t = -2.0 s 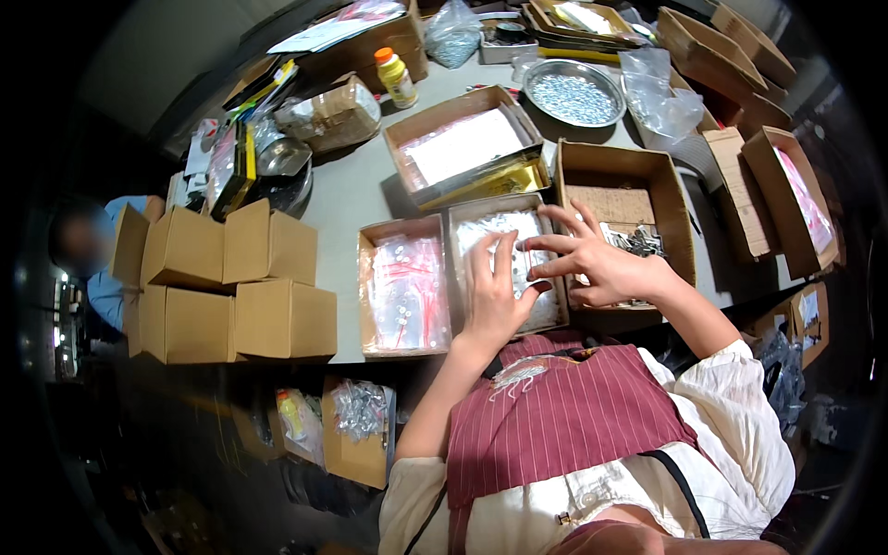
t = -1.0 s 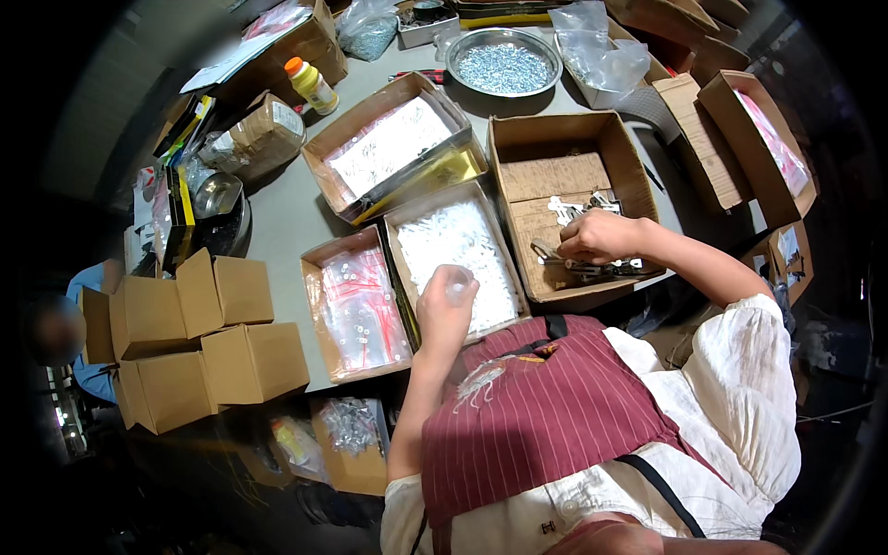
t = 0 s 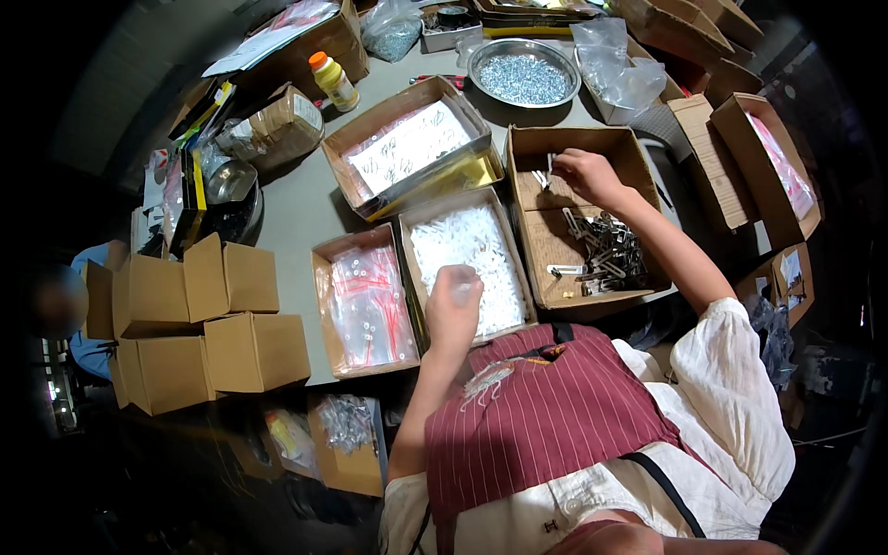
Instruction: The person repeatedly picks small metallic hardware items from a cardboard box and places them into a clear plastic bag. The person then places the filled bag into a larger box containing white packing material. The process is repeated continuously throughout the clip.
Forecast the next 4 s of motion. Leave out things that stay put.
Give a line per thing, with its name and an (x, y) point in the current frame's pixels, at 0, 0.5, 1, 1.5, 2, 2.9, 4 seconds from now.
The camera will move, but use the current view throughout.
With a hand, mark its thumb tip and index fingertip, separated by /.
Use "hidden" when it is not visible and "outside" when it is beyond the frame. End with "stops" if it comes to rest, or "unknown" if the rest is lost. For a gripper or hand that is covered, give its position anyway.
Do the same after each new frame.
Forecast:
small clear zip bag: (463, 289) (476, 283) (488, 285) (427, 302) (336, 399) hidden hidden
small clear zip bag: hidden hidden hidden hidden hidden (392, 302) (426, 323)
slotted metal brackets: (545, 173) (532, 190) (489, 280) (429, 309) (344, 414) hidden hidden
left hand: (478, 282)/(466, 274) (493, 277)/(481, 266) (501, 280)/(499, 258) (406, 297)/(404, 297) (314, 403)/(315, 403) (384, 313)/(381, 302) (434, 314)/(425, 309)
right hand: (556, 173)/(556, 168) (542, 203)/(540, 196) (527, 291)/(495, 280) (429, 292)/(419, 274) (365, 321)/(359, 309) (383, 276)/(388, 270) (475, 304)/(443, 307)

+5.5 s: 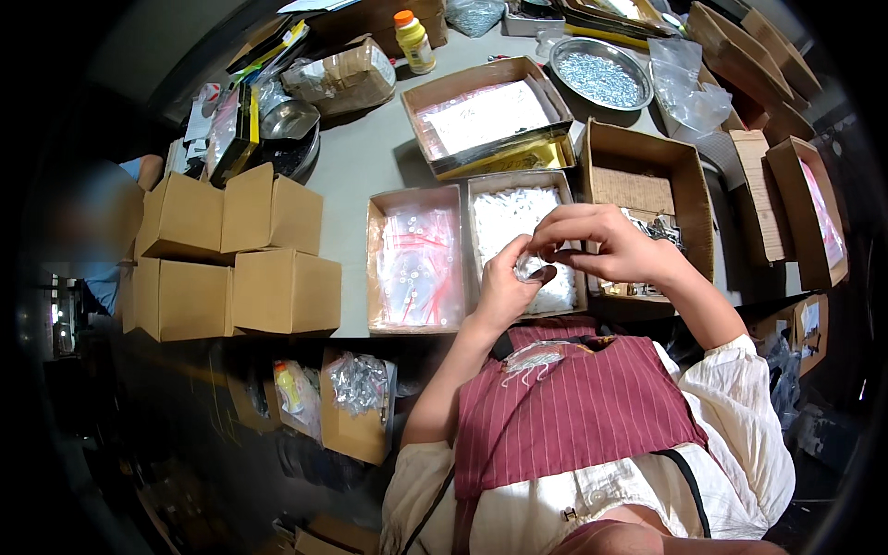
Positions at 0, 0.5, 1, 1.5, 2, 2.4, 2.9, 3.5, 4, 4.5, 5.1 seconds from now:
small clear zip bag: (530, 265) (532, 267) (521, 277) (520, 275) (552, 273) (561, 279) (535, 258) (452, 308) (351, 377) hidden hidden
small clear zip bag: hidden hidden hidden hidden hidden hidden hidden hidden hidden (437, 264) (439, 288)
slotted metal brackets: hidden hidden (603, 268) (601, 270) (591, 236) (560, 272) (540, 264) (464, 316) hidden hidden hidden
left hand: (554, 268)/(544, 248) (552, 268)/(546, 255) (541, 277)/(536, 267) (541, 276)/(535, 264) (567, 269)/(554, 256) (562, 278)/(560, 257) (522, 248)/(524, 241) (425, 297)/(426, 298) (340, 374)/(332, 366) (434, 277)/(420, 258) (427, 266)/(430, 265)
right hand: (567, 260)/(540, 248) (632, 241)/(633, 231) (629, 286)/(628, 278) (630, 292)/(622, 283) (598, 240)/(598, 231) (575, 310)/(561, 288) (560, 251)/(562, 233) (459, 291)/(459, 281) (431, 266)/(427, 249) (434, 245)/(443, 256) (510, 278)/(505, 271)

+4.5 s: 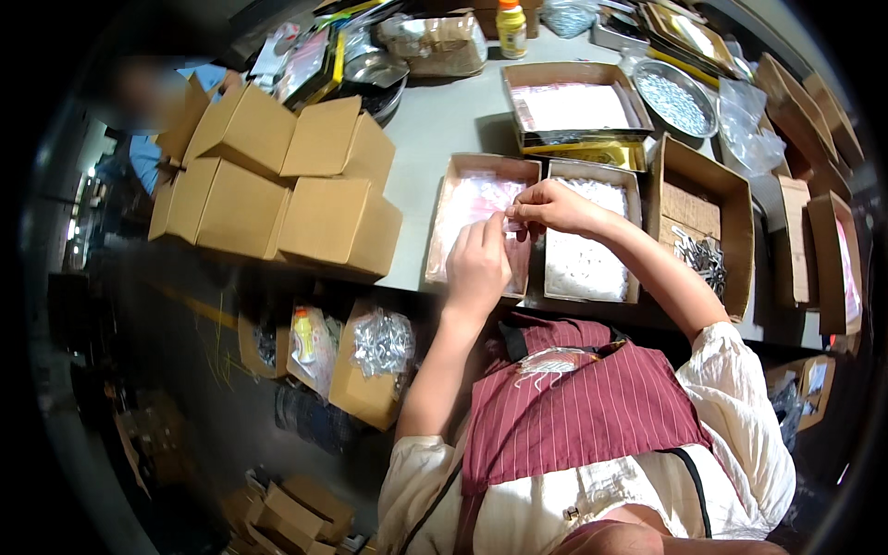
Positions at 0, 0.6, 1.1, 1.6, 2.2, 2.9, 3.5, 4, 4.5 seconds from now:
small clear zip bag: (511, 229) (507, 254) (529, 258) (601, 242) (617, 242) (587, 250) (619, 255) (622, 256) (584, 231)
slotted metal brackets: hidden hidden hidden hidden hidden hidden (680, 224) (623, 251) (583, 240)
left hand: (505, 240)/(497, 218) (500, 229)/(502, 229) (527, 230)/(521, 227) (610, 251)/(595, 238) (614, 242)/(620, 214) (603, 252)/(595, 245) (633, 256)/(624, 244) (634, 261)/(630, 243) (571, 213)/(568, 213)
right hand: (511, 211)/(515, 224) (566, 263)/(562, 257) (593, 231)/(593, 225) (636, 240)/(626, 223) (657, 276)/(626, 252) (664, 256)/(670, 249) (698, 223)/(699, 221) (649, 260)/(643, 243) (597, 222)/(598, 201)

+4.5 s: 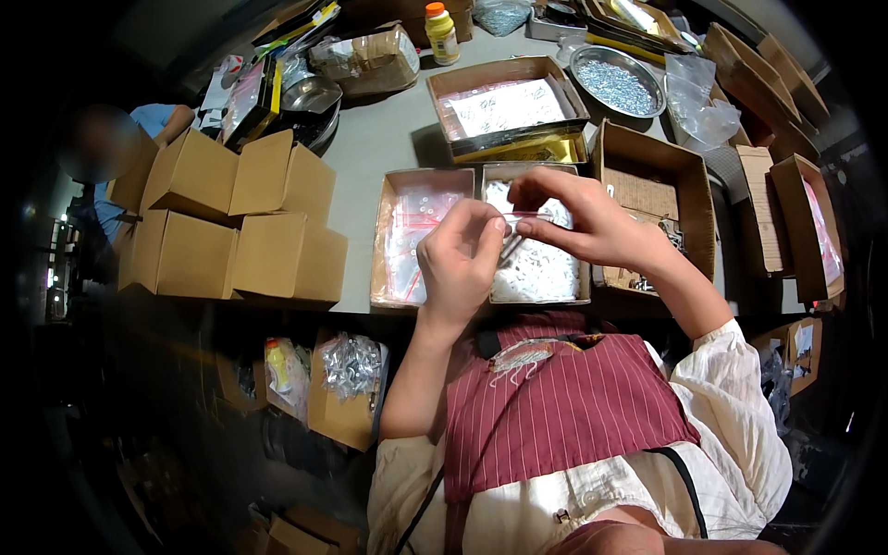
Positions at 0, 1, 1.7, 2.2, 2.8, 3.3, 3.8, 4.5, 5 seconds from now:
small clear zip bag: hidden hidden (505, 260) (496, 267) (506, 252) (533, 242) (539, 255) (536, 261) (531, 263)
left hand: (496, 220)/(494, 220) (370, 312)/(360, 299) (491, 247)/(489, 235) (493, 258)/(483, 257) (517, 254)/(504, 240) (538, 247)/(531, 231) (549, 258)/(537, 241) (554, 264)/(545, 251) (551, 263)/(538, 250)
right hand: (522, 227)/(523, 204) (429, 244)/(434, 234) (522, 248)/(516, 234) (539, 263)/(535, 258) (545, 264)/(540, 260) (567, 235)/(548, 218) (597, 230)/(586, 221) (619, 237)/(620, 230) (612, 256)/(619, 253)

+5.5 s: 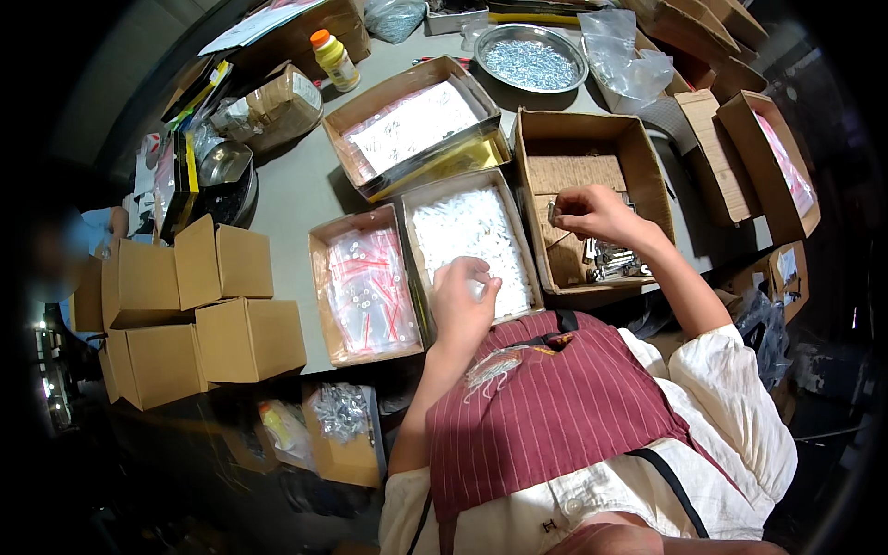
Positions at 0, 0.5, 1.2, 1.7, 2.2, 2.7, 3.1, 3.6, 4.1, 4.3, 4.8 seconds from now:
small clear zip bag: (477, 287) (512, 279) (502, 271) (498, 279) (442, 277) (350, 349) (328, 411) hidden hidden hidden hidden
small clear zip bag: hidden hidden hidden hidden hidden hidden hidden (366, 259) (409, 203) (406, 228) (416, 304)
slotted metal brackets: (554, 214) (523, 258) (503, 262) (479, 270) (447, 282) (370, 355) hidden hidden hidden hidden hidden
left hand: (495, 282)/(483, 270) (514, 280)/(510, 257) (531, 275)/(509, 258) (524, 286)/(512, 258) (410, 250)/(418, 251) (315, 349)/(320, 353) (318, 410)/(314, 402) (397, 308)/(349, 276) (362, 281)/(356, 265) (356, 274)/(363, 263) (399, 298)/(399, 281)
right hand: (557, 224)/(561, 221) (545, 301)/(518, 283) (543, 262)/(515, 231) (534, 285)/(510, 273) (454, 252)/(453, 228) (370, 328)/(365, 305) (404, 306)/(406, 292) (375, 244)/(386, 255) (424, 177)/(415, 186) (426, 213)/(418, 210) (477, 294)/(463, 282)

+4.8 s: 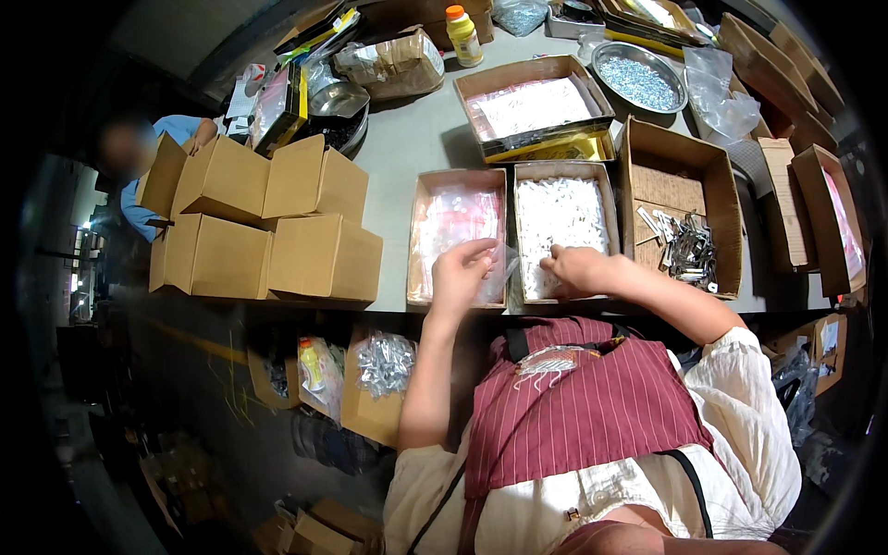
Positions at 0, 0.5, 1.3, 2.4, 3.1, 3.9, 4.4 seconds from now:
small clear zip bag: (502, 268) (503, 280) (576, 238) (554, 242) (570, 246) (571, 246) (503, 256)
slotted metal brackets: hidden hidden hidden (651, 219) (637, 204) (570, 242) (513, 260)
left hand: (488, 258)/(491, 243) (494, 250)/(487, 252) (581, 245)/(575, 223) (573, 240)/(561, 232) (587, 242)/(575, 231) (586, 250)/(581, 222) (483, 230)/(486, 231)
right hand: (557, 276)/(546, 263) (569, 235)/(565, 230) (612, 231)/(592, 219) (657, 217)/(664, 211) (638, 197)/(647, 206) (612, 256)/(585, 239) (513, 232)/(513, 210)

